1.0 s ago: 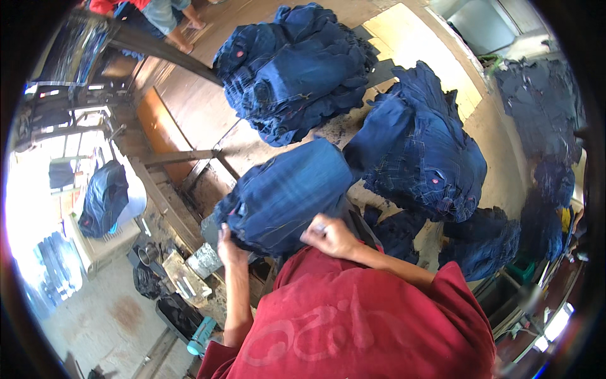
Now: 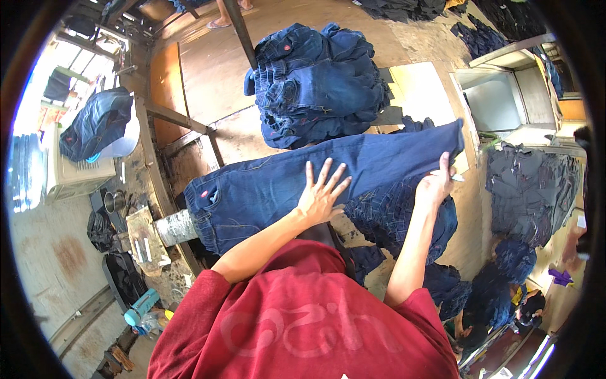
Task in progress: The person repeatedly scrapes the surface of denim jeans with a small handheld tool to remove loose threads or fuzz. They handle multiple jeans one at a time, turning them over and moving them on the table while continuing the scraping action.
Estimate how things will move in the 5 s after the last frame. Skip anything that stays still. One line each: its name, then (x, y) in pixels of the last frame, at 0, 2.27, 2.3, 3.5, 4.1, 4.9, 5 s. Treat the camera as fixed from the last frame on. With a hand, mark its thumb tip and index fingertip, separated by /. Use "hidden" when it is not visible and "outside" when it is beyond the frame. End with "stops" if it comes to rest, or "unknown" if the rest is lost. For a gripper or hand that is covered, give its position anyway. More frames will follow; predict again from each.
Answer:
blue denim jeans: (298, 185) (265, 194) (265, 194) (270, 196) stops
small silver scraping tool: (455, 175) (285, 193) (286, 197) (287, 188) (289, 186) (339, 187) (365, 191)
left hand: (342, 211)/(350, 178) (302, 140)/(295, 127) (302, 141)/(295, 127) (303, 141)/(297, 128) (302, 141)/(296, 131) (287, 148)/(274, 138) (247, 159)/(236, 143)
right hand: (445, 154)/(447, 166) (284, 197)/(284, 190) (285, 203)/(285, 195) (287, 190)/(287, 186) (289, 188)/(290, 189) (331, 187)/(339, 181) (355, 176)/(365, 183)

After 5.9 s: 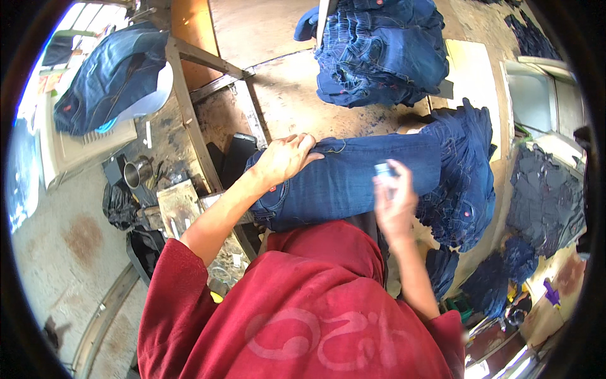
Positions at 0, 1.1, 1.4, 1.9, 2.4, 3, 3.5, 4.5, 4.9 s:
blue denim jeans: (341, 178) (350, 170) (353, 169) (354, 168) (354, 167) (353, 170) (355, 167) stops
small silver scraping tool: (383, 171) (320, 168) (321, 167) (324, 166) (327, 166) (325, 175) (328, 173) (324, 179) (324, 164)
right hand: (379, 182)/(388, 172) (320, 178)/(320, 173) (320, 176)/(321, 173) (323, 175)/(323, 174) (327, 175)/(328, 174) (325, 186)/(325, 181) (328, 185)/(327, 181) (325, 186)/(325, 181) (321, 174)/(324, 171)

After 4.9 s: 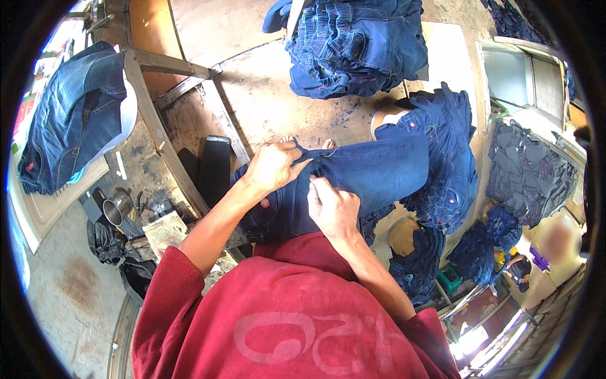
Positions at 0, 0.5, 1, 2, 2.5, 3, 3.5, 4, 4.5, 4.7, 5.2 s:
blue denim jeans: (343, 173) (330, 186) (338, 186) (337, 198) (336, 201) (338, 203) (338, 207) (338, 207) (339, 204) (339, 201) (334, 189)
small silver scraping tool: (313, 178) (373, 189) (377, 198) (367, 217) (364, 220) (331, 257) (336, 252) (325, 270) (327, 265) (332, 264) (382, 196)
left hand: (306, 162)/(295, 157) (261, 223)/(235, 213) (301, 243)/(298, 215) (306, 259)/(305, 229) (302, 265)/(302, 238) (301, 255)/(294, 225) (306, 262)/(301, 230) (301, 268)/(300, 235) (297, 266)/(296, 235) (296, 267)/(293, 233) (286, 236)/(281, 205)
right hand: (312, 189)/(314, 185) (371, 193)/(370, 185) (363, 192)/(371, 197) (353, 209)/(352, 221) (348, 212)/(354, 229) (336, 259)/(341, 258) (335, 253)/(342, 255) (327, 269)/(334, 270) (330, 267)/(336, 266) (335, 266)/(338, 261) (382, 200)/(386, 196)

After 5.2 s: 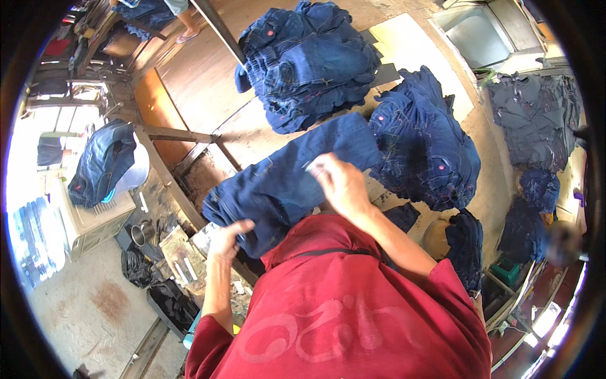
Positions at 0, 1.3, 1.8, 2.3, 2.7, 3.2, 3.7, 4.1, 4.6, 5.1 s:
blue denim jeans: (286, 182) (298, 173) (298, 175) (299, 175) (298, 176) (297, 175) (311, 163) (305, 166) (351, 111) (292, 175)
small silver scraping tool: (313, 168) (361, 165) (365, 162) (367, 168) (365, 171) (382, 138) (394, 112) (387, 195) (375, 159) (277, 234)
left hand: (251, 225)/(247, 204) (355, 181)/(345, 165) (335, 179)/(336, 183) (335, 182)/(337, 184) (329, 194)/(332, 195) (254, 219)/(243, 226) (292, 194)/(289, 181) (264, 172)/(261, 155) (312, 88)/(334, 86) (247, 221)/(256, 213)
right hand: (314, 171)/(318, 167) (350, 165)/(351, 163) (354, 160)/(366, 172) (355, 165)/(364, 174) (353, 168)/(363, 177) (374, 151)/(378, 166) (383, 107)/(391, 118) (375, 188)/(380, 204) (366, 162)/(378, 157) (274, 259)/(279, 239)

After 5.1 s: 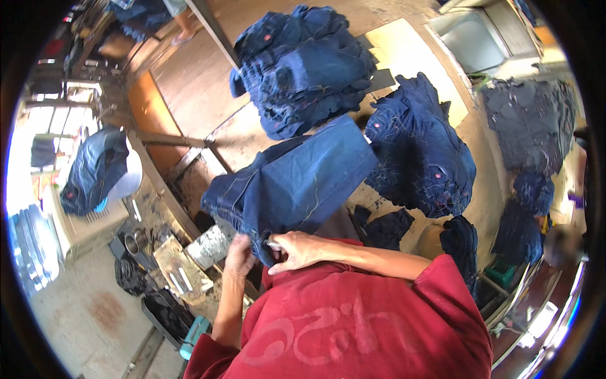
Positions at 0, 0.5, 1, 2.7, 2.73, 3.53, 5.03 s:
small silver scraping tool: (274, 245) (343, 217) (290, 199) (293, 198) (293, 195) (294, 192) (324, 174)
left hand: (243, 232)/(251, 224) (212, 246)/(201, 242) (295, 149)/(274, 157) (287, 130)/(278, 139) (287, 132)/(278, 140) (288, 133)/(278, 144) (312, 194)/(300, 181)
right hand: (272, 271)/(276, 250) (330, 216)/(338, 219) (292, 206)/(291, 198) (295, 200)/(291, 195) (296, 199)/(291, 194) (298, 199)/(294, 195) (307, 177)/(312, 178)

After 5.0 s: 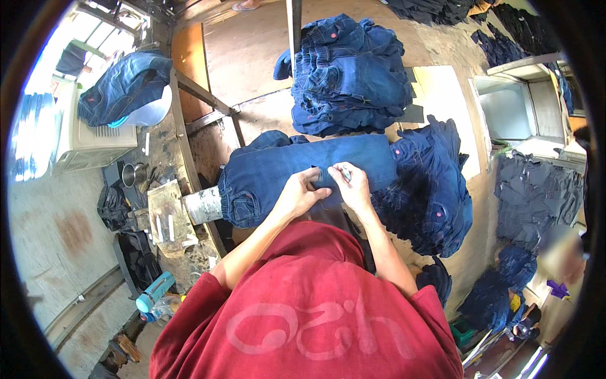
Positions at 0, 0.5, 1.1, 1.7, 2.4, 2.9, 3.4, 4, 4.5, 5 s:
blue denim jeans: (301, 166) (304, 169) (308, 166) (313, 164) (316, 174) (327, 165) (482, 115) (387, 74) stops
small silver scraping tool: (345, 173) (342, 180) (340, 183) (336, 186) (402, 169) (427, 163) (437, 192) (444, 222) (445, 226) (446, 228)
left hand: (328, 187)/(319, 172) (308, 187)/(309, 194) (311, 192)/(311, 198) (298, 208)/(302, 172) (243, 171)/(234, 165) (249, 153)/(251, 153) (431, 55)/(424, 46) (255, 66)/(252, 67) (402, 154)/(401, 151) (406, 197)/(404, 195)
right hand: (329, 170)/(332, 173) (325, 178)/(329, 180) (322, 182)/(326, 183) (335, 185)/(337, 185) (402, 167)/(392, 177) (420, 152)/(419, 162) (565, 145)/(560, 147) (438, 240)/(451, 218) (441, 236)/(450, 227) (441, 237)/(451, 226)

